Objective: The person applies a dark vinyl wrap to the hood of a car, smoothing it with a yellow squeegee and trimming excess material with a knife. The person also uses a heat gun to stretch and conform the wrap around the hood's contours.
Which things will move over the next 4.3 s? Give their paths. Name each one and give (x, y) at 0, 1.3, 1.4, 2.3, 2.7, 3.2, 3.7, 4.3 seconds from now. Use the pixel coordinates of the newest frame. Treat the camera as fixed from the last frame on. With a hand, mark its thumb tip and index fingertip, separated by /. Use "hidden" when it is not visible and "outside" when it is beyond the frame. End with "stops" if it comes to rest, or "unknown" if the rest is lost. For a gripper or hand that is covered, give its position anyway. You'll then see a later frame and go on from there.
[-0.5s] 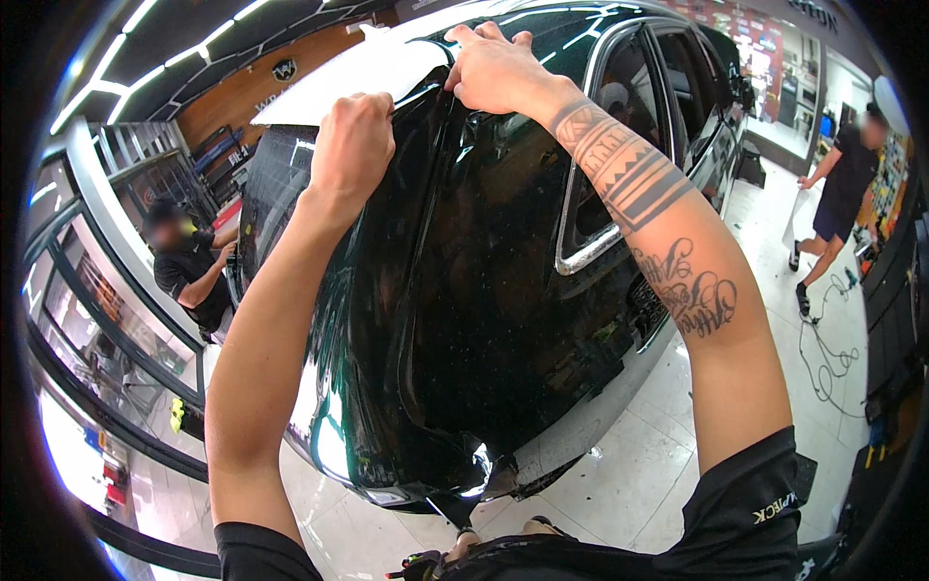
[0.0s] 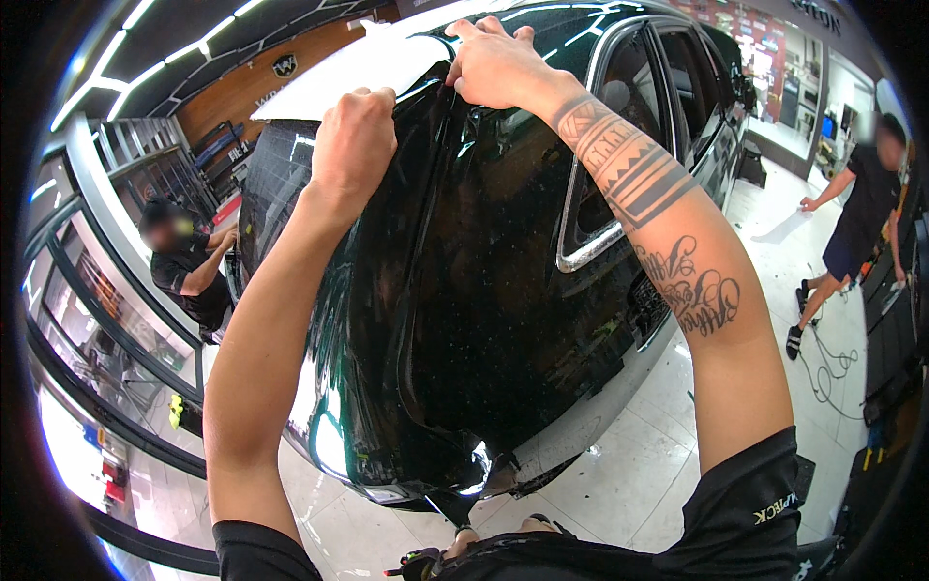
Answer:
slim silver utility knife: (404, 99) (398, 104) (396, 105) (374, 123) (367, 120) (251, 155) (348, 191) (468, 186)
left hand: (382, 110)/(379, 111) (375, 121)/(372, 123) (371, 122)/(370, 126) (350, 147)/(347, 147) (338, 142)/(334, 143) (228, 179)/(226, 180) (344, 203)/(334, 208) (421, 186)/(423, 138)
right hand: (466, 79)/(458, 77) (463, 70)/(467, 58) (464, 69)/(467, 57) (465, 66)/(459, 56) (467, 71)/(459, 63) (466, 73)/(458, 66) (387, 105)/(373, 109) (383, 91)/(390, 81)

